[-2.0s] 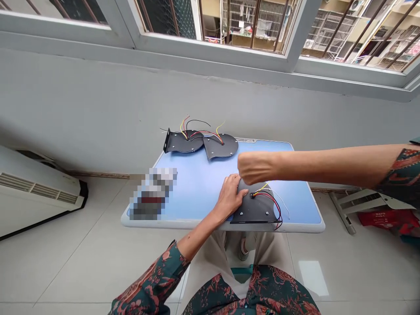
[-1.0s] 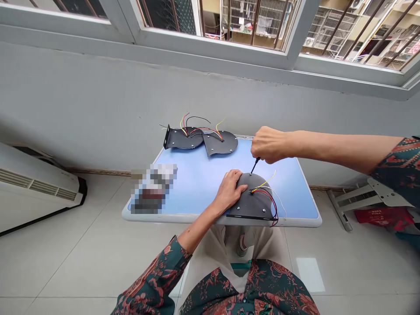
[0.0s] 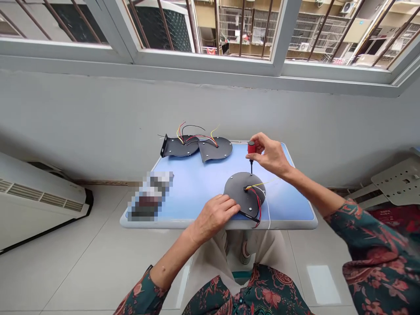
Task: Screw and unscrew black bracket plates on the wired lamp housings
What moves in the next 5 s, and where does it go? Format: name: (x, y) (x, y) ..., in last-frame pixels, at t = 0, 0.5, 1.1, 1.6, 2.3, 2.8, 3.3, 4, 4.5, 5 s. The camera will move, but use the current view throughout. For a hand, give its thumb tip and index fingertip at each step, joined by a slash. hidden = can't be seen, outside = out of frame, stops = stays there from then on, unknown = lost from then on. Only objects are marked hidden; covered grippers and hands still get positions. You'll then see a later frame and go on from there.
left hand: (235, 207)/(237, 211) (242, 183)/(241, 187) (248, 165)/(252, 166) (253, 166)/(252, 167) (251, 167)/(253, 169) (253, 168)/(249, 169) stops
right hand: (248, 156)/(252, 147) (258, 147)/(252, 133) (259, 149)/(257, 135) (258, 146)/(254, 135) (256, 140)/(250, 138) (252, 144)/(251, 139) (254, 141)/(254, 142) (252, 144)/(254, 139) (255, 141)/(252, 141) (257, 139)/(253, 135)

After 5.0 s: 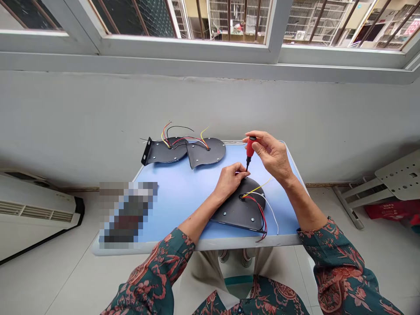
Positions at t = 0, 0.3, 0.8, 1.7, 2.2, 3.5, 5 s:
left hand: (248, 173)/(246, 175) (248, 173)/(245, 175) (249, 172)/(249, 174) (247, 172)/(250, 177) (249, 175)/(247, 175) (249, 173)/(245, 178) (241, 180)/(244, 179)
right hand: (251, 142)/(246, 137) (246, 145)/(246, 137) (256, 145)/(250, 136) (248, 143)/(247, 137) (243, 142)/(252, 142) (244, 145)/(238, 137) (257, 161)/(257, 165)

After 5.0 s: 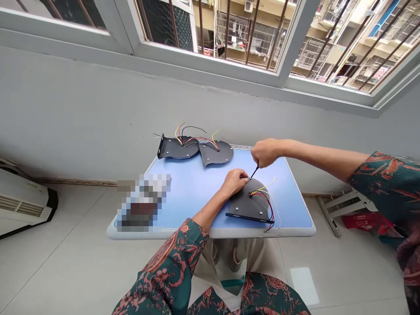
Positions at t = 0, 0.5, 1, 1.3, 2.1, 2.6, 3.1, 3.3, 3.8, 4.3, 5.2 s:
red-handled screwdriver: (257, 166) (259, 167) (255, 175) (258, 169) (262, 160) (262, 160) stops
left hand: (246, 180)/(248, 180) (246, 180)/(249, 181) (246, 179)/(250, 180) (252, 174)/(256, 174) (252, 174)/(254, 176) (251, 174)/(254, 178) (251, 174)/(255, 180) (252, 174)/(256, 180) (253, 177)/(253, 180) stops
right hand: (264, 164)/(263, 168) (268, 163)/(267, 168) (263, 167)/(267, 173) (260, 164)/(255, 165) (266, 147)/(262, 148) (265, 148)/(263, 147) (266, 150)/(260, 151) (260, 149)/(261, 152) (268, 151)/(256, 147) (260, 149)/(260, 154) (262, 154)/(255, 143)

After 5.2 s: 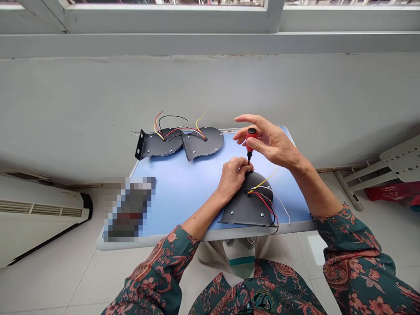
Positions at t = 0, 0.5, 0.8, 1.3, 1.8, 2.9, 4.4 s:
red-handled screwdriver: (249, 151) (250, 160) (250, 166) (254, 163) (259, 157) (284, 173) (285, 189)
black wired lamp housing with bracket plate: (248, 199) (246, 197) (248, 198) (249, 197) (247, 207) (231, 184) (240, 189)
left hand: (248, 167)/(250, 171) (241, 179)/(240, 167) (239, 180)/(239, 176) (239, 180)/(239, 175) (228, 237)/(236, 230) (211, 167)/(219, 167) (245, 215)/(252, 202)
right hand: (245, 140)/(236, 124) (244, 122)/(248, 142) (232, 122)/(250, 143) (265, 114)/(259, 137) (253, 136)/(260, 146) (292, 148)/(294, 157) (292, 167)/(292, 174)

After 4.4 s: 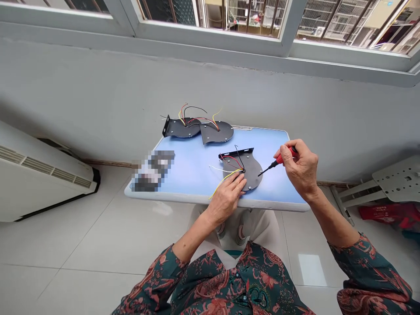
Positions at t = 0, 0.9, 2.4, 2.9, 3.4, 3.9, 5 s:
red-handled screwdriver: (275, 163) (260, 141) (256, 141) (256, 142) (257, 142) (248, 139) (254, 139)
left hand: (242, 190)/(249, 181) (236, 185)/(241, 175) (236, 186)/(240, 176) (236, 186)/(240, 176) (236, 186)/(241, 175) (236, 186)/(241, 175) (234, 187)/(240, 179)
right hand: (281, 146)/(281, 154) (263, 125)/(264, 132) (259, 131)/(259, 135) (256, 131)/(258, 135) (259, 131)/(261, 134) (242, 135)/(247, 130) (252, 123)/(258, 130)

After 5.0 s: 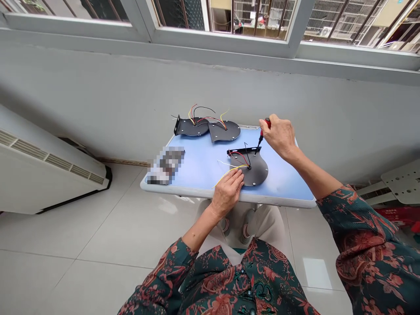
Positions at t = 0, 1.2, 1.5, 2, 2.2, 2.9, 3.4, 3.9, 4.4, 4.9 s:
red-handled screwdriver: (261, 136) (245, 143) (241, 138) (236, 139) (237, 141) (239, 140) (239, 140) (239, 141) (242, 138) (273, 174)
left hand: (242, 182)/(247, 175) (228, 159)/(234, 158) (233, 159)/(237, 155) (236, 155)/(237, 155) (237, 156)/(238, 157) (237, 154)/(240, 157) (237, 155)/(241, 156) (237, 155)/(240, 157) (237, 154)/(240, 156) (215, 180)/(218, 175)
right hand: (259, 121)/(265, 127) (246, 133)/(249, 138) (238, 129)/(243, 133) (235, 129)/(230, 127) (234, 128)/(234, 129) (237, 128)/(233, 129) (236, 127)/(241, 130) (236, 128)/(236, 129) (240, 122)/(244, 124) (285, 161)/(284, 168)

